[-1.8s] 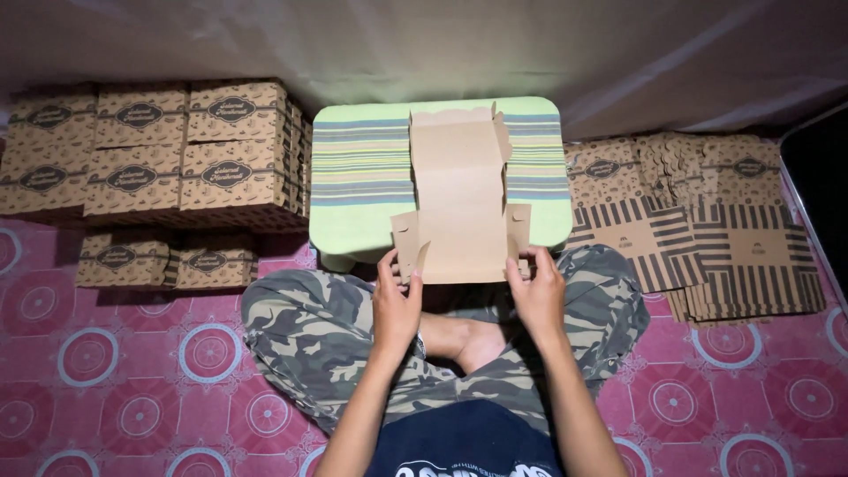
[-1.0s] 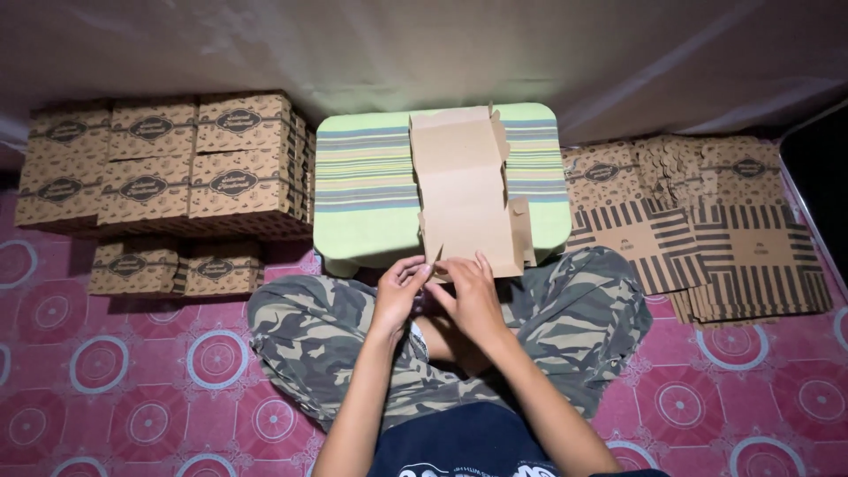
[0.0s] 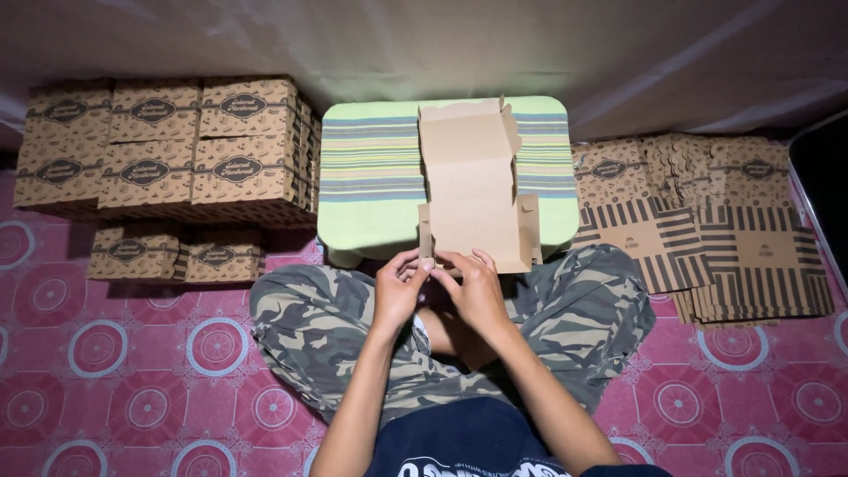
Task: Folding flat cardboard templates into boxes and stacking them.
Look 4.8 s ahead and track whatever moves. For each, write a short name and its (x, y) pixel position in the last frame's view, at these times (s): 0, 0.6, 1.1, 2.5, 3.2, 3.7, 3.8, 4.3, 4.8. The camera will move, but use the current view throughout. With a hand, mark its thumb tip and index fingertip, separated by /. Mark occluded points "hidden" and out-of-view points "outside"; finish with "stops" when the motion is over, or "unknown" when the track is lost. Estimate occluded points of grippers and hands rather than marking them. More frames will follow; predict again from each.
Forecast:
brown cardboard box template: (472, 187) (469, 187) (469, 190) (449, 182) stops
left hand: (430, 267)/(423, 250) (425, 263)/(420, 253) (429, 266)/(426, 252) (480, 256)/(483, 248) (491, 258)/(491, 249) (486, 259)/(489, 246) (482, 265)/(491, 250) (406, 206)/(381, 185) (423, 214)/(421, 177)
right hand: (434, 275)/(435, 256) (440, 267)/(434, 256) (438, 263)/(431, 253) (494, 253)/(504, 242) (493, 250)/(504, 239) (491, 257)/(486, 250) (491, 260)/(489, 253) (493, 200)/(500, 183) (471, 198)/(477, 170)

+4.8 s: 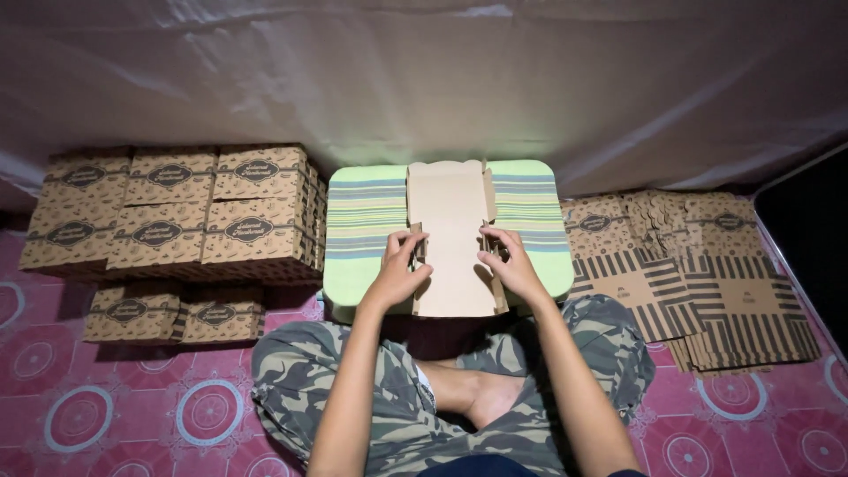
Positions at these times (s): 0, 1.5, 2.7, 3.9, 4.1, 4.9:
brown cardboard box template: (452, 236) (463, 251) (460, 258) (481, 267) stops
left hand: (431, 270)/(428, 235) (451, 248)/(452, 242) (413, 294)/(421, 253) (434, 280)/(415, 258) (434, 281)/(420, 259) (431, 283)/(423, 267)
right hand: (476, 254)/(480, 227) (494, 243)/(492, 238) (413, 276)/(417, 271) (446, 279)/(440, 276) (444, 281)/(439, 276) (429, 286)/(435, 276)

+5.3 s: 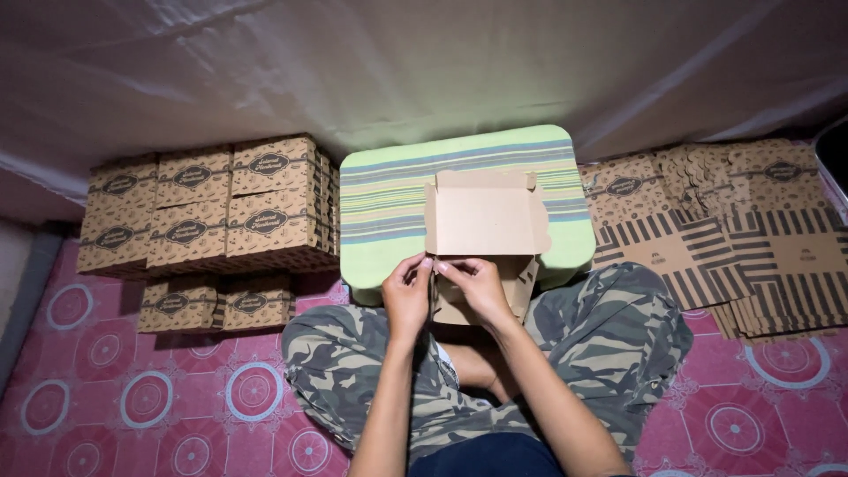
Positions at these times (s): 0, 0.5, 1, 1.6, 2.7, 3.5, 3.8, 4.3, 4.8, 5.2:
brown cardboard box template: (485, 253) (479, 246) (475, 233) (470, 236) (461, 235) (459, 241) (464, 248) (495, 318) (498, 296) (514, 319)
left hand: (428, 264)/(424, 255) (434, 261)/(431, 255) (503, 234)/(485, 233) (512, 243)/(511, 232) (505, 253)/(508, 232) (409, 218)/(397, 213) (410, 215)/(407, 195) (416, 272)/(403, 227) (473, 292)/(488, 264) (466, 271)/(475, 257)
right hand: (437, 269)/(444, 263) (448, 268)/(441, 259) (529, 252)/(539, 233) (523, 236)/(530, 223) (511, 237)/(509, 229) (511, 207)/(510, 195) (522, 200)/(533, 175) (580, 234)/(583, 208) (530, 259)/(530, 248) (498, 270)/(501, 267)

